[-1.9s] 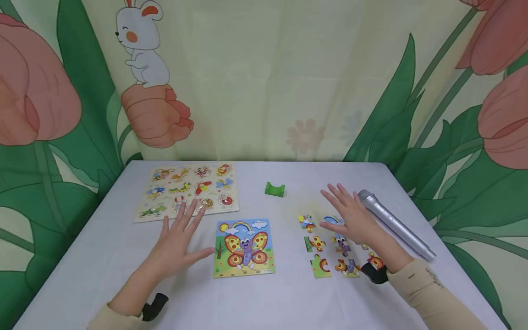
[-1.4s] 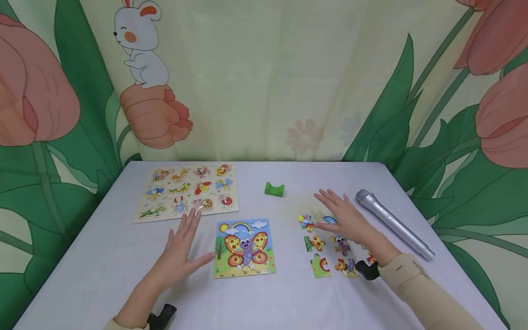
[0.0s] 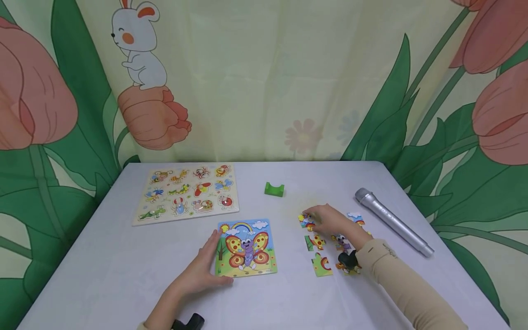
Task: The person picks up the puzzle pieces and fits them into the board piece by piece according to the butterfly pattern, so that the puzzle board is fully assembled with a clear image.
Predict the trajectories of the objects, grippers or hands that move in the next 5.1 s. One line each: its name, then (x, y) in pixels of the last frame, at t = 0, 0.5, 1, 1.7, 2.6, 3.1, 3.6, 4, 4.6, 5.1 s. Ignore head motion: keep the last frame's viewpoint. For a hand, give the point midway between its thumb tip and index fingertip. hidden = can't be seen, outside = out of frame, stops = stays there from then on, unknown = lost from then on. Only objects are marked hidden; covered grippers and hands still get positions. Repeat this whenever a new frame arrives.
sun puzzle piece: (306, 221) (306, 222) (304, 221) (288, 220) (254, 225) (235, 226) stops
right hand: (310, 222) (311, 224) (309, 223) (292, 223) (257, 228) (244, 230) (238, 230) (237, 229) (240, 227) (263, 221)

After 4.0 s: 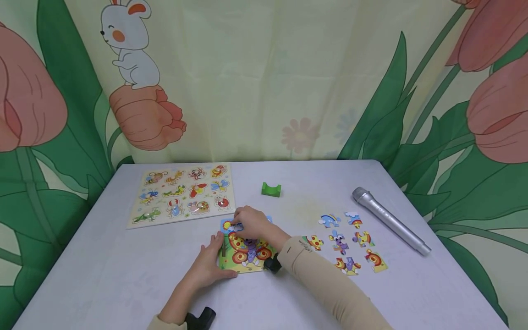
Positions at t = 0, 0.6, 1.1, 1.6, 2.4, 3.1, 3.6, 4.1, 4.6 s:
rainbow puzzle piece: (329, 221) (329, 221) (329, 221) (329, 221) (329, 221) (329, 221) (329, 221) (323, 219) (306, 217)
right hand: (234, 231) (237, 228) (260, 222) (291, 218) (325, 217) (336, 220) (336, 221) (330, 220) (313, 220)

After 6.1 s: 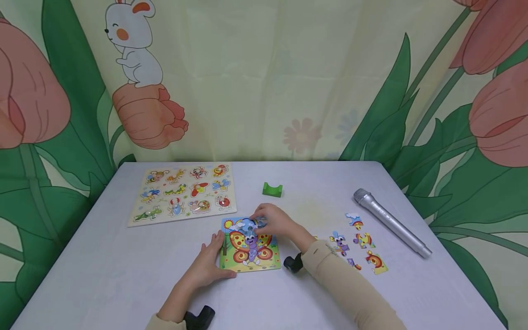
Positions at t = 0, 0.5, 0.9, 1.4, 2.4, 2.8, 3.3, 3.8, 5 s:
right hand: (254, 227) (251, 229) (250, 230) (250, 231) (260, 225) (278, 222) (308, 219) (333, 216) (359, 220)

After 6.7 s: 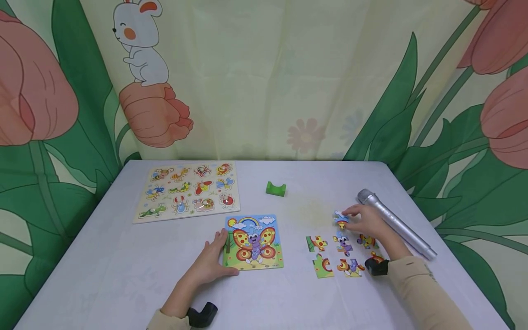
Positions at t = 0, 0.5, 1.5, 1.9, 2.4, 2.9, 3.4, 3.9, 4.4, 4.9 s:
cloud puzzle piece: (342, 218) (319, 218) (278, 221) (268, 223) stops
right hand: (346, 222) (326, 221) (281, 224) (271, 227) (269, 228) (269, 229) (268, 228) (270, 225) (290, 227) (311, 237)

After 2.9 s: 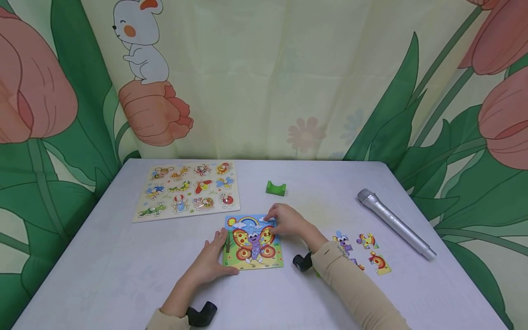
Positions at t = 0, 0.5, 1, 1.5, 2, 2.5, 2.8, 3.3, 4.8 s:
tree and wing puzzle piece: (315, 244) (315, 244) (315, 244) (315, 244) (315, 244) (316, 242) (316, 242) (314, 241) (245, 238)
right hand: (269, 229) (268, 228) (270, 225) (290, 227) (312, 237) (321, 245) (320, 245) (317, 245) (252, 243)

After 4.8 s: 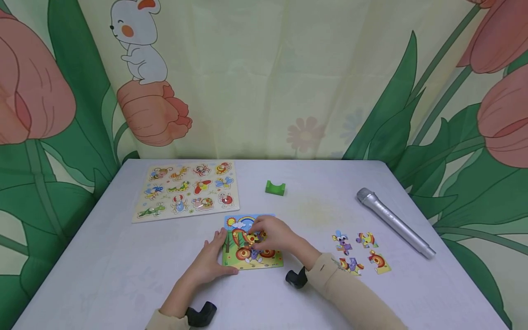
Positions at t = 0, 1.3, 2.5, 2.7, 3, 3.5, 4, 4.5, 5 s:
right hand: (252, 243) (241, 243) (253, 237) (263, 235) (277, 232) (306, 233) (331, 235) (344, 239) (348, 243)

